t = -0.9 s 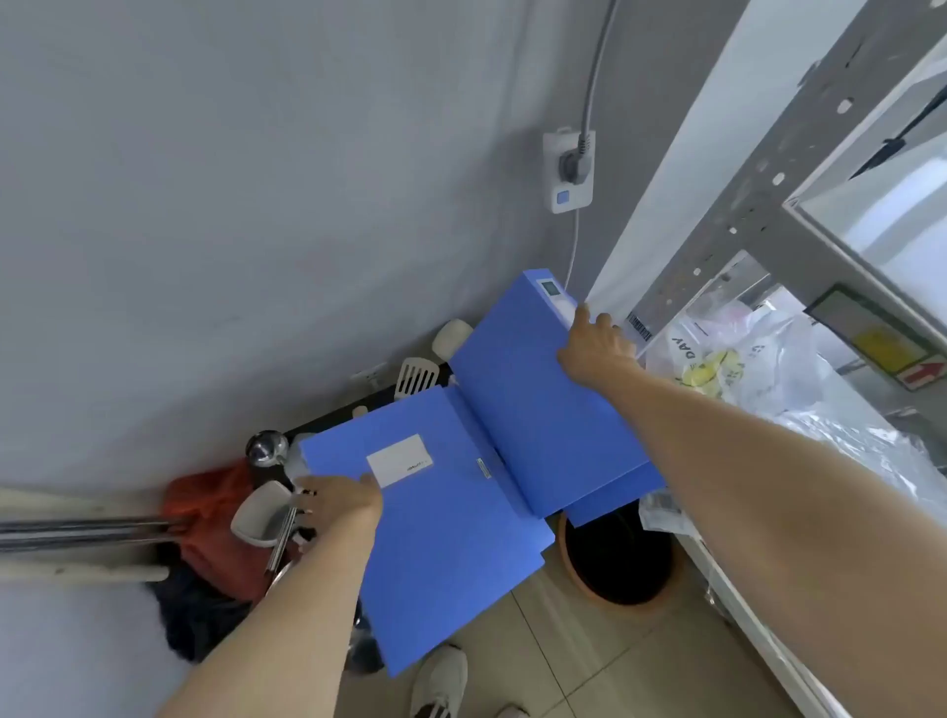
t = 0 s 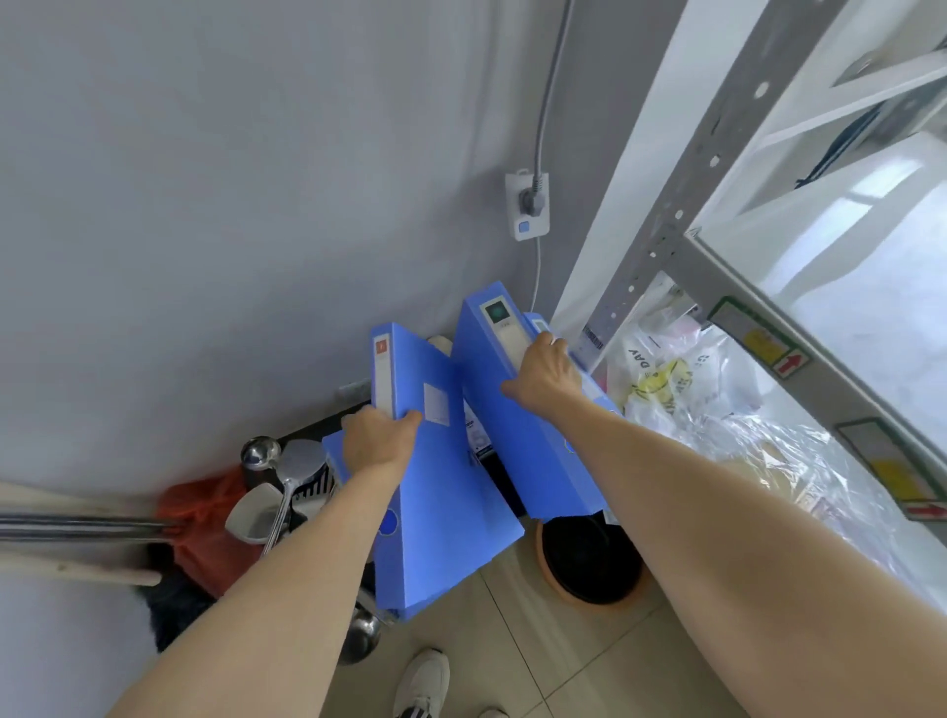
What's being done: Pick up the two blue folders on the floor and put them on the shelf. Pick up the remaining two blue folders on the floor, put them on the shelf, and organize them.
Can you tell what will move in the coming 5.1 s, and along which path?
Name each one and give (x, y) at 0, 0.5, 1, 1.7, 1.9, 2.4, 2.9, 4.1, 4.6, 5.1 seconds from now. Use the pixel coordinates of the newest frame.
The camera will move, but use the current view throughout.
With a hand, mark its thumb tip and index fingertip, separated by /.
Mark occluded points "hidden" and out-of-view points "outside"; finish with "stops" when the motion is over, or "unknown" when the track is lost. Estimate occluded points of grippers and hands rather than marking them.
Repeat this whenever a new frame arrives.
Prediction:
thin blue folder with red logo: (429, 474) (480, 371) hidden outside outside outside outside stops
thick blue folder with green logo: (525, 407) (604, 339) hidden outside outside outside outside stops
thick blue folder with green logo: (337, 452) (337, 452) (337, 452) (337, 452) (337, 452) (337, 452) (337, 452) (423, 495) (426, 491) (448, 442)
thick blue folder with green logo: (595, 394) (595, 394) (595, 394) (595, 394) (595, 394) (595, 394) (595, 394) (540, 414) (522, 418) (518, 392)
left hand: (418, 411)/(402, 431) (490, 284)/(432, 276) outside outside outside outside (831, 145)/(816, 130) (390, 485)/(365, 506) (397, 469)/(379, 499) (466, 408)/(405, 422)
right hand: (506, 387)/(546, 345) (558, 301)/(629, 279) outside outside outside outside outside (562, 400)/(593, 381) (531, 416)/(560, 386) (517, 420)/(556, 386)

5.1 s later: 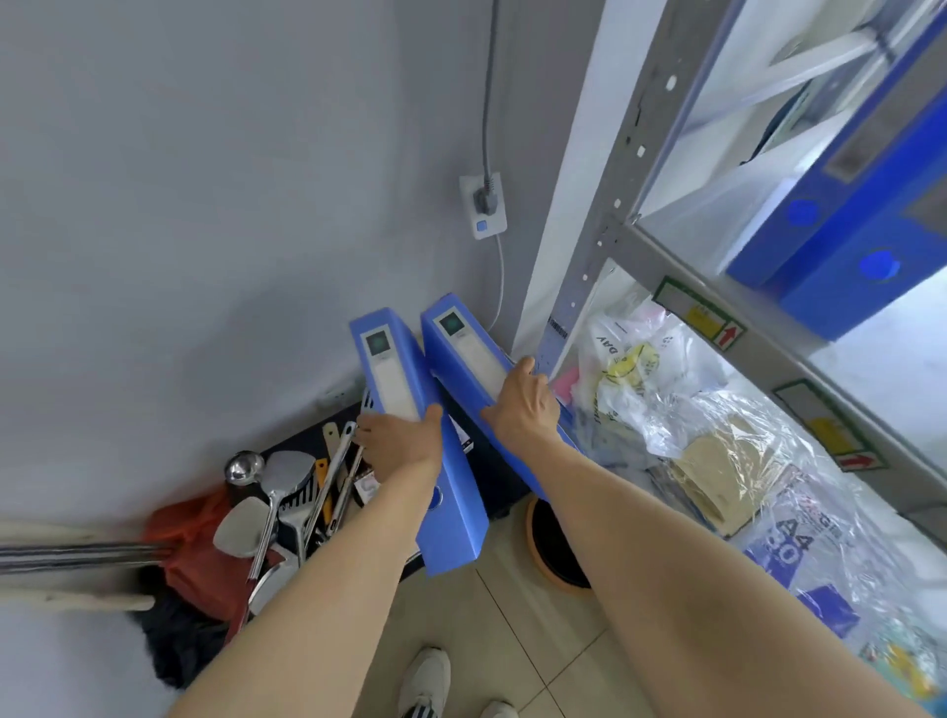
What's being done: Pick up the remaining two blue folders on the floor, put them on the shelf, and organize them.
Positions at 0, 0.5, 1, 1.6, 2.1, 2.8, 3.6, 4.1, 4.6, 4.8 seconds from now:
thin blue folder with red logo: (836, 170) (836, 170) (836, 170) (836, 170) (836, 170) (836, 170) (836, 170) (832, 100) (849, 108) (852, 110)
thick blue folder with green logo: (888, 244) (888, 244) (888, 244) (888, 244) (888, 244) (888, 244) (888, 244) (789, 195) (807, 211) (811, 214)
thick blue folder with green logo: (417, 437) (502, 416) hidden hidden hidden outside outside outside outside outside
thick blue folder with green logo: (485, 385) (581, 328) outside hidden outside outside outside outside outside outside
left hand: (434, 404)/(377, 423) (501, 329)/(414, 313) outside/(760, 327) outside outside outside outside (887, 263)/(854, 196) (892, 247)/(867, 180) (891, 244)/(872, 178)
right hand: (485, 411)/(521, 376) (557, 351)/(605, 329) (847, 495)/outside unknown

